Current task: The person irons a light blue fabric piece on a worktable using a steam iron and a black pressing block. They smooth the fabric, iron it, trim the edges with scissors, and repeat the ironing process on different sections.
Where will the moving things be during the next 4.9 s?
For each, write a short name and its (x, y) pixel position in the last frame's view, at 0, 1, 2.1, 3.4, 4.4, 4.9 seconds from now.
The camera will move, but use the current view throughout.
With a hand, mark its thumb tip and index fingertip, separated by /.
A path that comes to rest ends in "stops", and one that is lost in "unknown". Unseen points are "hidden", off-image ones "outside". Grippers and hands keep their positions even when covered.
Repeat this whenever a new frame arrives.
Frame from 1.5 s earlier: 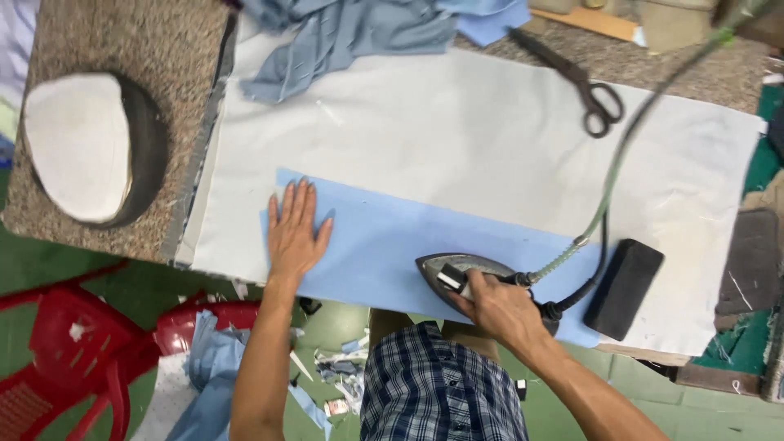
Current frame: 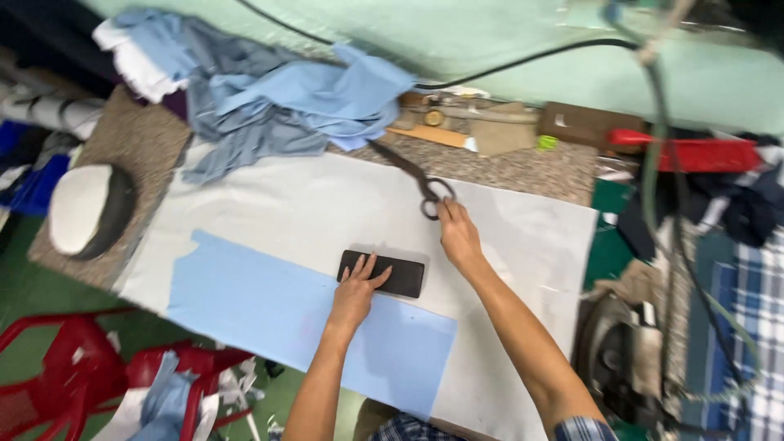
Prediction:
black pressing block: (382, 273) (394, 255) (390, 219) stops
large dark scissors: (419, 176) (494, 421) (632, 414) (502, 203) stops
light blue fabric piece: (306, 318) (306, 318) (306, 318) (306, 318) (351, 355) outside
left hand: (368, 292)/(392, 272) (379, 269)/(405, 251) (573, 350)/(569, 312) (310, 313)/(311, 286) outside (346, 412)/(338, 395)
right hand: (444, 218)/(440, 206) outside outside/(626, 431) (388, 264)/(398, 239) (277, 390)/(276, 382) outside

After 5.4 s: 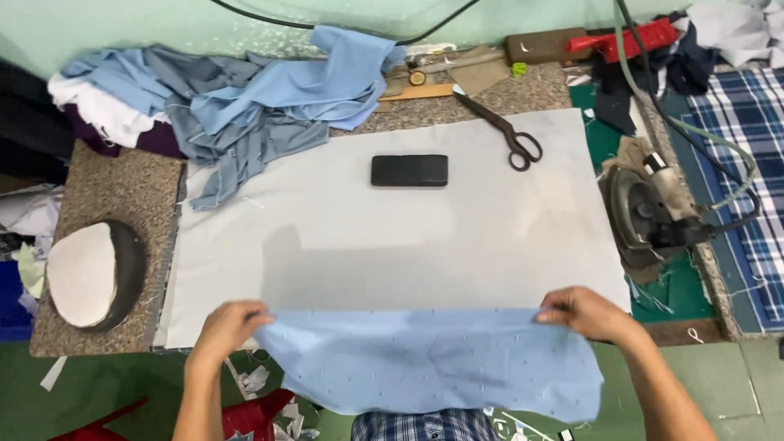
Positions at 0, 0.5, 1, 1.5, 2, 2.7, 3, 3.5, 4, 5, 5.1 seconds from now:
steam iron: (646, 214) (646, 214) (646, 214) (646, 214) (646, 214) (649, 209) (552, 202) (331, 258) (281, 259) (255, 264) (252, 264)
black pressing block: (409, 170) (409, 170) (409, 170) (409, 170) (408, 168) (494, 272) (299, 285) (424, 301) (357, 262) (364, 263) (365, 263)
light blue fabric piece: (429, 358) (412, 291) (439, 294) (407, 300) stops
left hand: (271, 319)/(273, 320) (346, 295)/(330, 272) (325, 326)/(300, 304) (387, 285)/(374, 255) (425, 182)/(419, 149) (514, 282)/(504, 253) (317, 283)/(291, 275) (439, 311)/(433, 283) (378, 259)/(383, 266) (404, 259)/(390, 262) (407, 260)/(388, 258)
right hand: (540, 319)/(539, 319) (479, 287)/(495, 263) (513, 316)/(525, 286) (437, 302)/(438, 270) (643, 225)/(689, 197) (645, 186)/(651, 186) (556, 192)/(555, 166) (305, 266)/(313, 245) (249, 266)/(262, 248) (223, 268)/(238, 248) (221, 268)/(235, 248)

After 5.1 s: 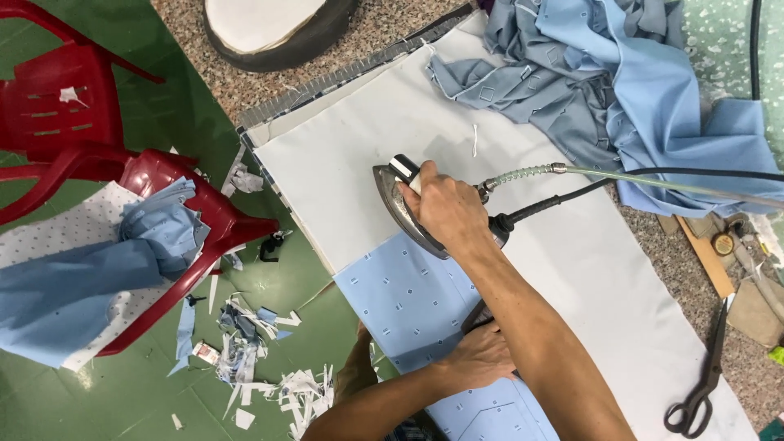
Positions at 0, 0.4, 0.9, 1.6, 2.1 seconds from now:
steam iron: (420, 212) (528, 238) outside outside outside
black pressing block: (478, 320) (439, 248) (474, 264) outside outside
left hand: (518, 380)/(508, 358) (432, 265)/(463, 253) (450, 283)/(492, 257) outside outside
right hand: (401, 187)/(431, 185) (520, 218)/(542, 211) outside/(583, 431) outside outside

